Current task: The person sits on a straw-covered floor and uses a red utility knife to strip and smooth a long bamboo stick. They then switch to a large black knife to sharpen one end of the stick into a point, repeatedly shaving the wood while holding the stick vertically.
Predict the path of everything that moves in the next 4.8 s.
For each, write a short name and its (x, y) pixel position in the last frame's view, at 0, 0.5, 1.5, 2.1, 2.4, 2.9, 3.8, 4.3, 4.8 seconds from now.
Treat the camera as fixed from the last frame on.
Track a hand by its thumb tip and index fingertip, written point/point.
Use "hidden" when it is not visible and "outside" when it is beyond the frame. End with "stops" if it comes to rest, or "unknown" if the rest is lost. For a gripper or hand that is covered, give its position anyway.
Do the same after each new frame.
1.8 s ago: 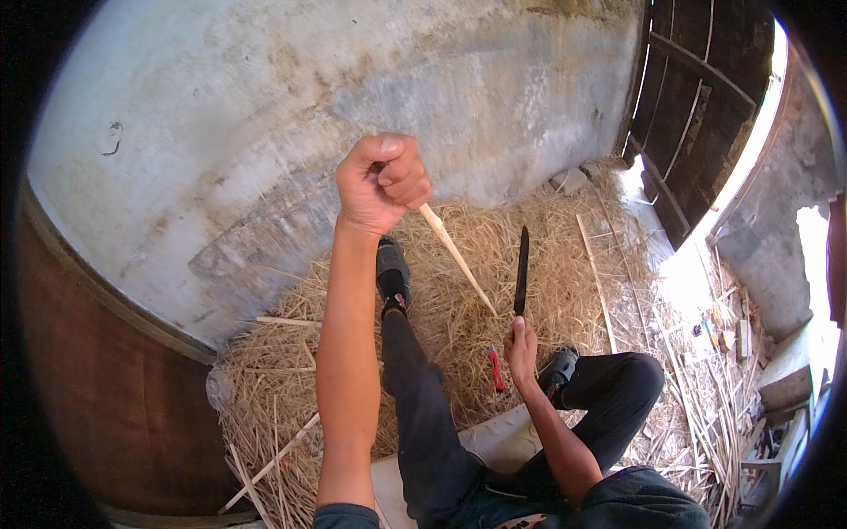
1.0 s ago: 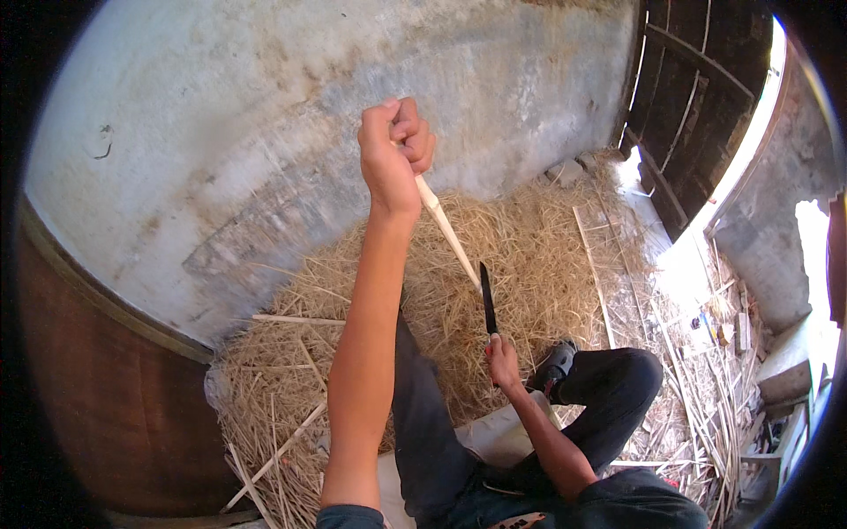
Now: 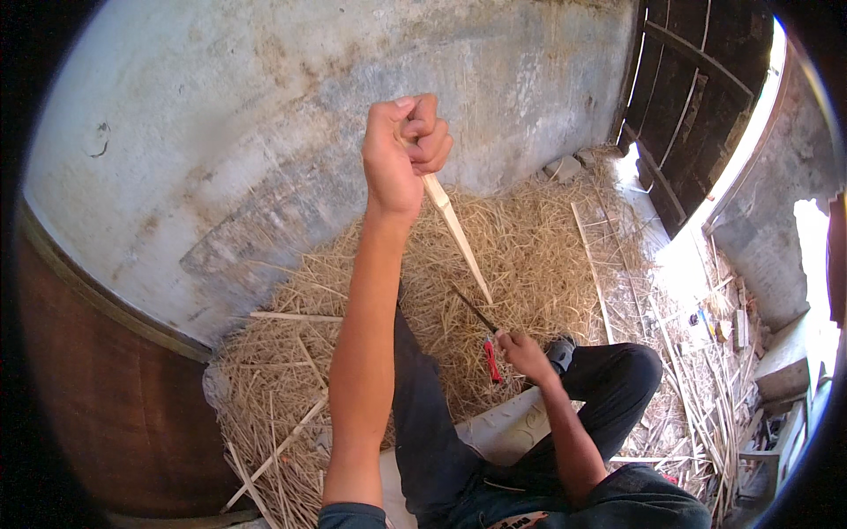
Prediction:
large black knife: (480, 315) (515, 313) (569, 234) (556, 233) (501, 328) (505, 288) (540, 267) (550, 235) (540, 256)
left hand: (410, 96)/(408, 137) (390, 105)/(390, 143) (410, 77)/(434, 125) (398, 78)/(430, 126) (380, 81)/(415, 125) (416, 86)/(419, 139) (422, 96)/(414, 149) (398, 102)/(394, 155) (394, 103)/(388, 154)
right hand: (504, 334)/(508, 349) (543, 331)/(547, 341) (553, 289)/(537, 301) (536, 292)/(527, 300) (502, 346)/(501, 357) (512, 309)/(511, 329) (519, 305)/(518, 314) (549, 282)/(534, 300) (548, 289)/(534, 302)

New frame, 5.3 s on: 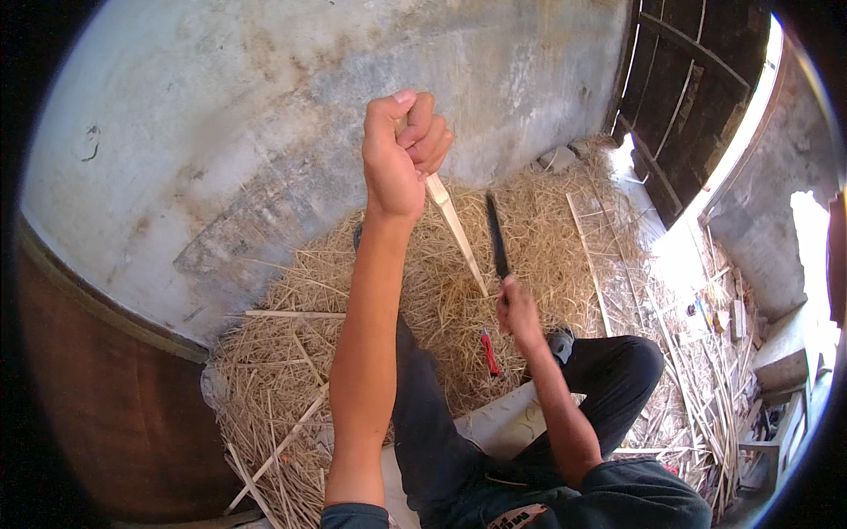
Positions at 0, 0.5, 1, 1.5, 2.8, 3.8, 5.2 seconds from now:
long bamboo stick: (451, 218) (446, 219) (457, 214) (424, 223) (433, 232) (429, 220) (552, 112)
large black knife: (498, 246) (484, 288) (500, 324) (550, 228) (531, 219) (505, 288) (609, 86)
left hand: (395, 94)/(391, 147) (396, 95)/(392, 147) (403, 90)/(399, 142) (343, 97)/(360, 145) (359, 99)/(375, 145) (353, 114)/(361, 165) (451, 185)/(430, 160)
right hand: (509, 279)/(499, 302) (492, 305)/(492, 326) (496, 334)/(498, 341) (534, 281)/(516, 297) (509, 275)/(503, 282) (512, 308)/(507, 324) (536, 136)/(557, 155)

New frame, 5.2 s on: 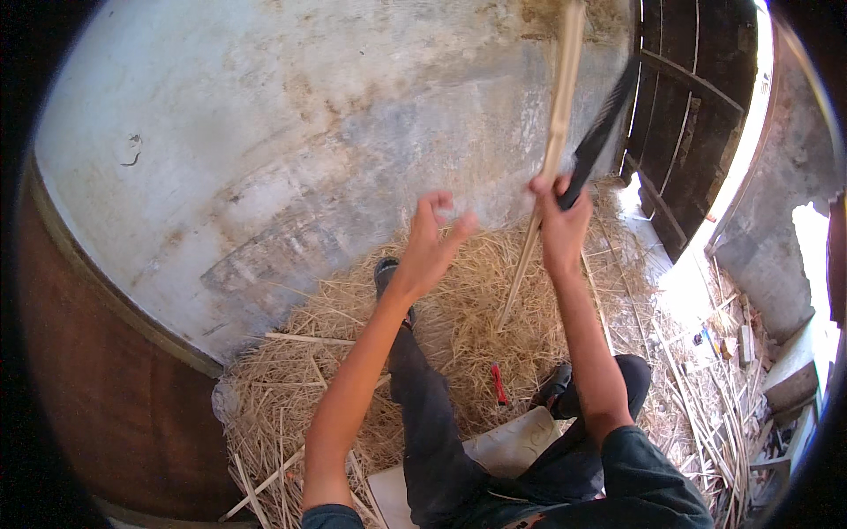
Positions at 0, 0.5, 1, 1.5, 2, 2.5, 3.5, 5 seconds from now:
long bamboo stick: (552, 159) (602, 179) (503, 249) (424, 284) (357, 273) (406, 253) (462, 231) (482, 229)
large black knife: (600, 132) (780, 93) (704, 181) (585, 256) (525, 316) (508, 340) (503, 288) (526, 306)
left hand: (468, 221)/(451, 200) (475, 315)/(473, 292) (485, 316)/(465, 244) (425, 284)/(417, 274) (308, 214)/(334, 171) (367, 151)/(387, 162) (388, 95)/(419, 125) (428, 106)/(452, 146)
right hand: (538, 179)/(557, 195) (754, 62)/(753, 60) (688, 154)/(687, 156) (556, 261)/(562, 262) (505, 313)/(510, 316) (496, 343)/(493, 351) (512, 340)/(497, 358) (542, 343)/(520, 356)

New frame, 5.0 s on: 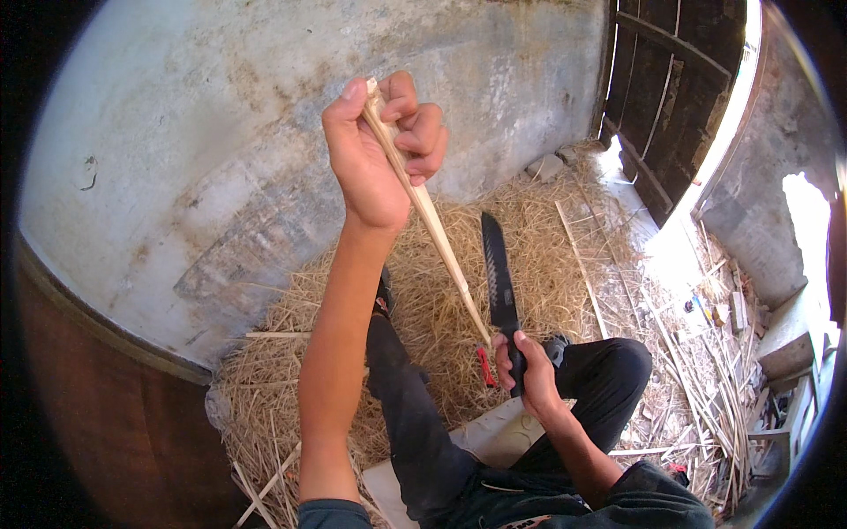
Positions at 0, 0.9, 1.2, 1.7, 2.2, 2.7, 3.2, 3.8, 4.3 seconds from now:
long bamboo stick: (431, 222) (415, 222) (412, 233) (355, 217) (398, 219) (405, 216) (388, 223) (376, 245) (383, 247)
large black knife: (502, 291) (472, 313) (499, 322) (541, 328) (512, 312) (486, 329) (490, 351) (484, 331) (498, 341)
left hand: (348, 78)/(387, 122) (328, 92)/(369, 137) (321, 92)/(360, 131) (201, 60)/(235, 89) (296, 73)/(323, 109) (310, 76)/(340, 116) (296, 108)/(329, 143) (252, 152)/(297, 182) (254, 155)/(302, 184)
right hand: (522, 331)/(499, 346) (488, 337)/(479, 356) (507, 348)/(494, 360) (540, 350)/(531, 359) (508, 341)/(500, 348) (488, 344)/(482, 352) (484, 358)/(487, 377) (487, 346)/(482, 362) (499, 357)/(504, 371)

